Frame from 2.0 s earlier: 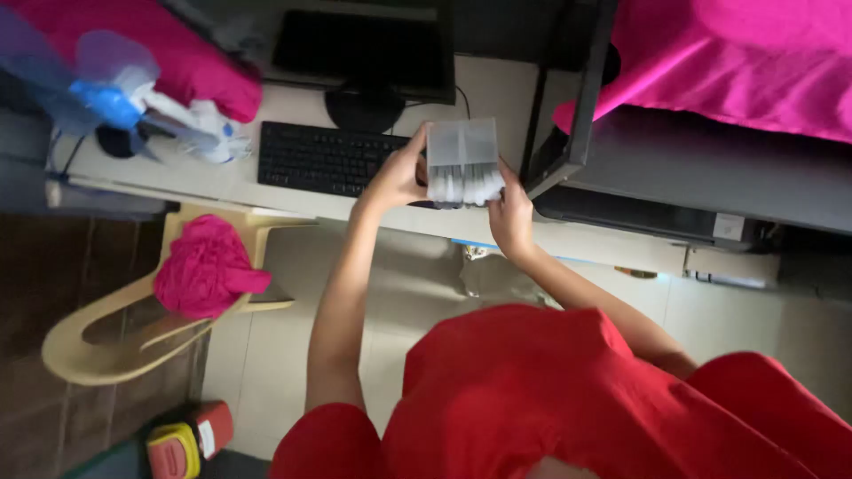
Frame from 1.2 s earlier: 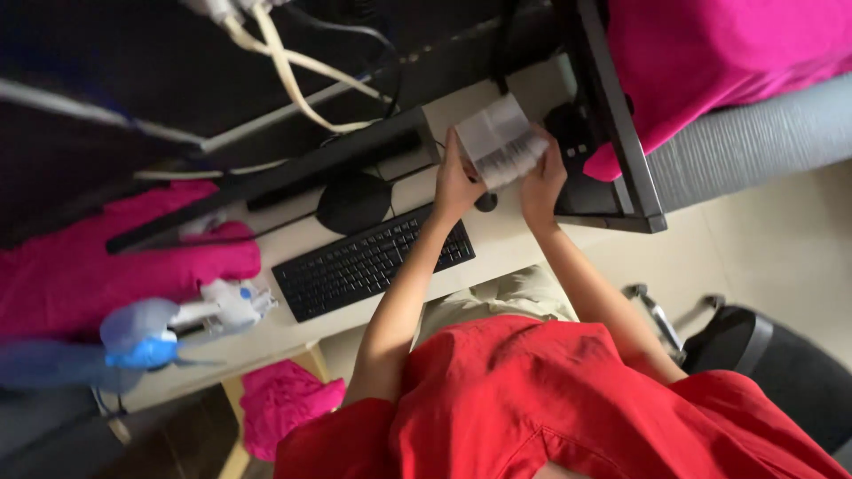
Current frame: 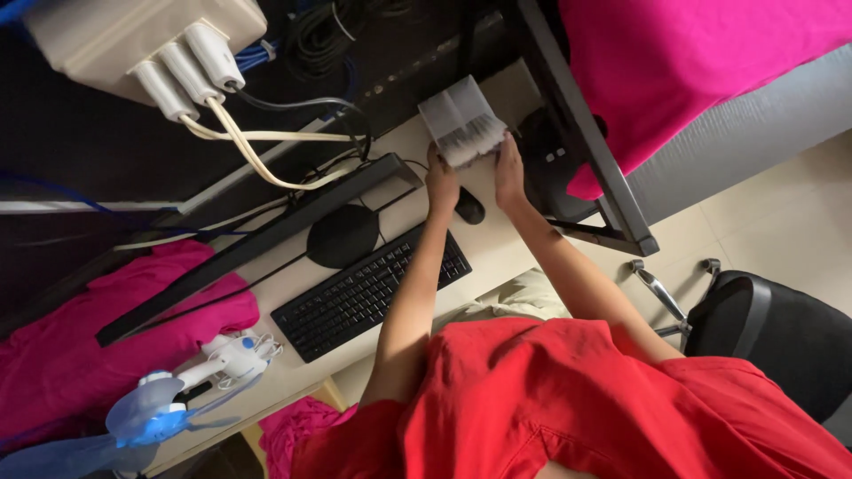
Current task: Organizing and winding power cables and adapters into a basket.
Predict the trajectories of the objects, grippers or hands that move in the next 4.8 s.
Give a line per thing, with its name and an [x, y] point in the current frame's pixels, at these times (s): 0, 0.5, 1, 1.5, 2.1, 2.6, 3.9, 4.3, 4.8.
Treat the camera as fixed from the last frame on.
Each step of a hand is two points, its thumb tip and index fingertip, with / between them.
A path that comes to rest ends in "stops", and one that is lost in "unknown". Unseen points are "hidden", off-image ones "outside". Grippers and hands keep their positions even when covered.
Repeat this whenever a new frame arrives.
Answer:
clear plastic pen holder with markers: [462, 122] [448, 100] [446, 110] [446, 110] hidden hidden hidden hidden hidden
left hand: [451, 152]/[432, 135] [436, 130]/[425, 120] [453, 170]/[453, 164] [469, 256]/[472, 244] [573, 341]/[577, 330] [710, 391]/[719, 370] outside outside outside
right hand: [508, 135]/[496, 126] [491, 110]/[480, 104] [483, 161]/[482, 149] [473, 256]/[472, 242] [587, 349]/[585, 328] [718, 393]/[723, 366] outside outside outside

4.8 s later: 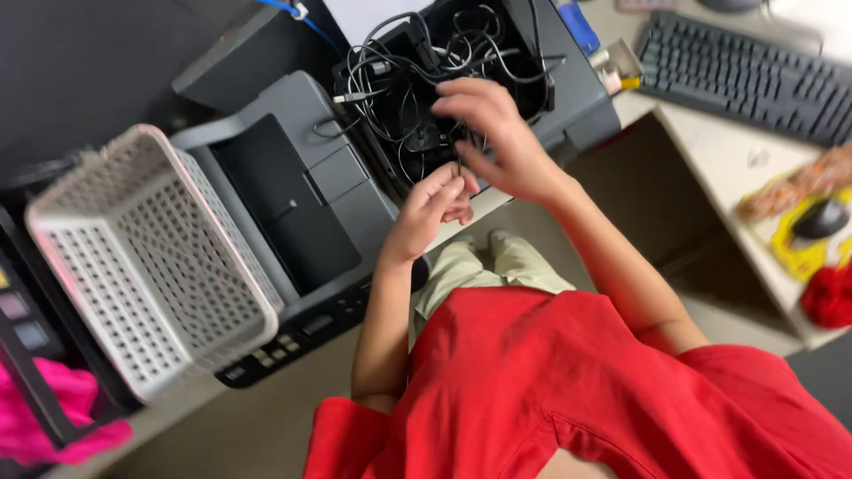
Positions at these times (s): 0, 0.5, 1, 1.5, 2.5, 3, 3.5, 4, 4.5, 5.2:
black wired mouse with cord: [426, 136] [427, 169] [352, 209] [371, 185] [423, 206] [361, 212] [359, 177] [381, 183] [361, 178] [316, 174]
left hand: [456, 176]/[466, 193] [410, 177]/[420, 182] [232, 236]/[241, 226] [319, 219]/[332, 223] [405, 188]/[417, 193] [237, 206]/[258, 181] [279, 203]/[331, 214] [368, 191]/[401, 177] [343, 164]/[311, 124] [258, 174]/[269, 147]
right hand: [446, 134]/[441, 109] [448, 173]/[447, 171] [401, 195]/[413, 194] [399, 146]/[411, 145] [444, 209]/[449, 204] [417, 223]/[420, 209] [388, 141]/[404, 138] [390, 129]/[397, 124] [395, 197]/[397, 191] [396, 198]/[397, 186]

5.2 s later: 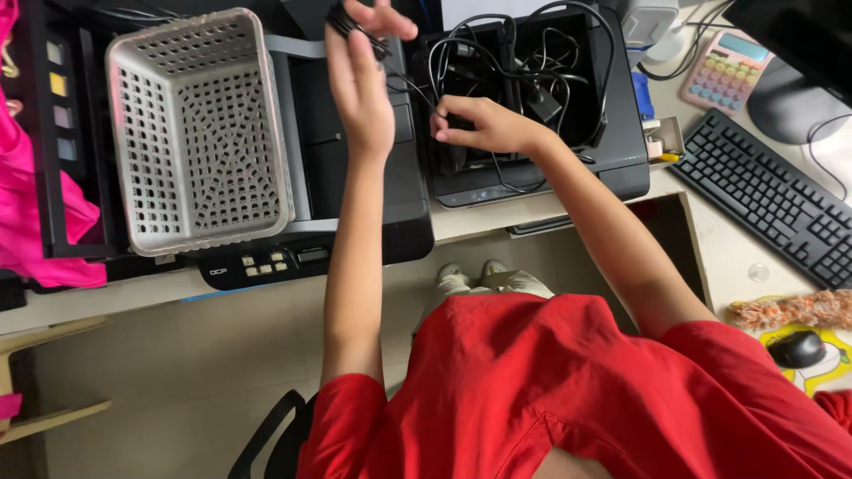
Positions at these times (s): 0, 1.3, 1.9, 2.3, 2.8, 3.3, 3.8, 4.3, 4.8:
black wired mouse with cord: [393, 69] [230, 171] [250, 231] [264, 220] [261, 222] [268, 214] [265, 225] [230, 201] [230, 201]
black USB cable: hidden hidden hidden hidden hidden [472, 139] [472, 139] [472, 139] [517, 143]
left hand: [350, 36]/[369, 18] [138, 174]/[147, 159] [200, 236]/[199, 241] [227, 214]/[233, 213] [239, 220]/[234, 211] [225, 214]/[218, 200] [232, 222]/[223, 211] [283, 202]/[257, 164] [481, 168]/[473, 167]
right hand: [441, 139]/[444, 130] [189, 146]/[188, 137] [238, 233]/[241, 211] [258, 239]/[242, 204] [273, 245]/[221, 217] [255, 225]/[232, 205] [245, 226]/[228, 203] [297, 193]/[279, 169] [516, 151]/[516, 147]

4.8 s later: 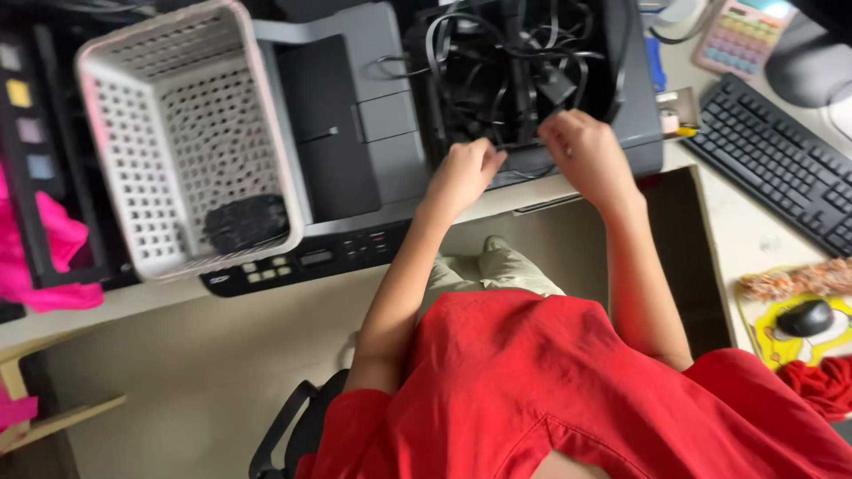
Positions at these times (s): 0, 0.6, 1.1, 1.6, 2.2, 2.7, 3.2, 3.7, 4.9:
black USB cable: [546, 126] [544, 158] [580, 116] [592, 157] [543, 155] [605, 120] [525, 136] [537, 80] [468, 48]
left hand: [502, 154]/[492, 153] [477, 92]/[497, 88] [571, 124]/[594, 98] [578, 179]/[576, 174] [510, 125]/[512, 118] [590, 161]/[585, 185] [426, 87]/[457, 105] [469, 113]/[491, 155] [455, 31]/[461, 18]
right hand: [544, 136]/[543, 131] [564, 186]/[550, 181] [571, 162]/[561, 130] [597, 155]/[594, 148] [546, 189]/[558, 182] [585, 102]/[607, 86] [544, 183]/[547, 174] [550, 103]/[561, 94] [513, 135]/[516, 123]

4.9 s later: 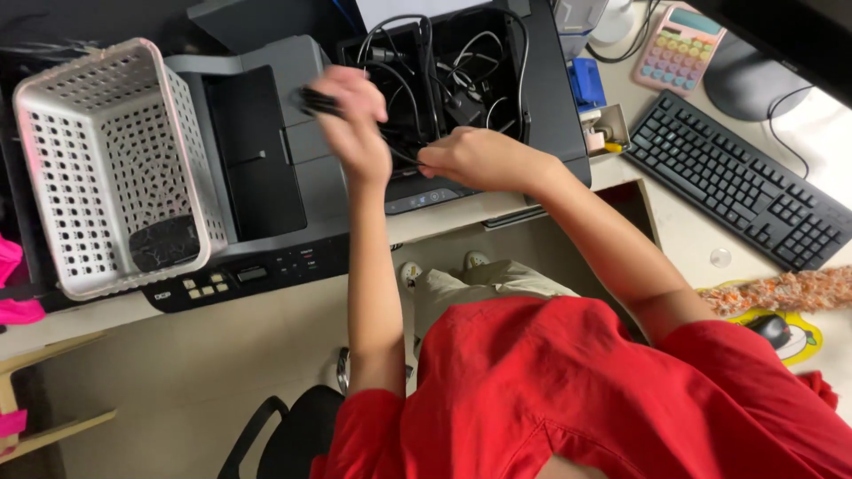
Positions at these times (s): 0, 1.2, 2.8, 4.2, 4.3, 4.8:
black USB cable: [353, 117] [394, 15] [386, 36] [314, 124] [306, 130] [381, 163]
left hand: [352, 95]/[362, 81] outside/[366, 32] [285, 30]/[316, 53] [256, 125]/[298, 150] [249, 134]/[293, 150] [348, 144]/[383, 152]
right hand: [433, 179]/[436, 167] [462, 17]/outside unknown

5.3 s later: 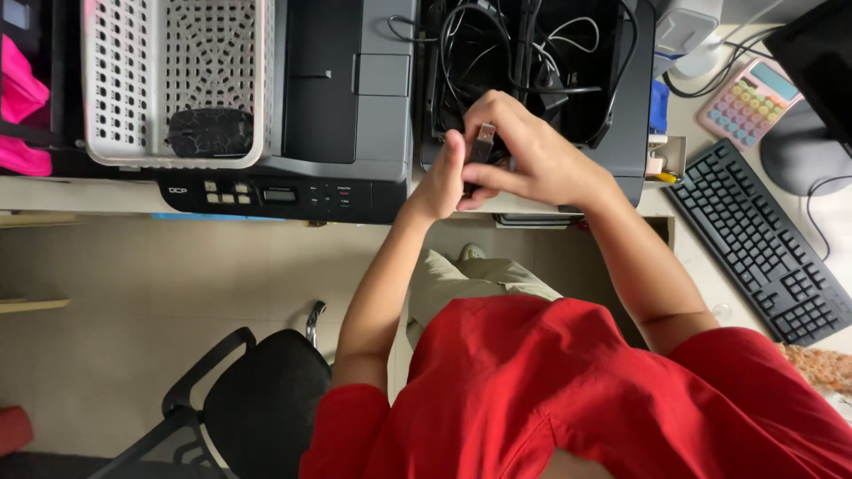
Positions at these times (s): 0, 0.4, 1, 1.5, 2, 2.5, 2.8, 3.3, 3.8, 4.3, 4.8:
black USB cable: [477, 154] [495, 143] [505, 153] [505, 144] [448, 135] [271, 125] [181, 100] [244, 99] [260, 105] [260, 101] [209, 98]
left hand: [444, 134]/[490, 181] [527, 158]/[500, 137] [520, 163]/[494, 119] [524, 143]/[494, 118] [455, 117]/[433, 106] [281, 105]/[244, 106] [188, 100]/[147, 83] [235, 121]/[219, 109] [254, 119]/[237, 105] [245, 105]/[237, 86] [304, 112]/[301, 94]
right hand: [468, 176]/[473, 137] [512, 121]/[515, 122] [511, 181]/[507, 112] [517, 151]/[513, 121] [475, 132]/[465, 99] [305, 127]/[306, 113] [207, 85]/[224, 79] [246, 90]/[250, 77] [264, 97]/[243, 82] [255, 89]/[223, 60] [315, 115]/[297, 80]

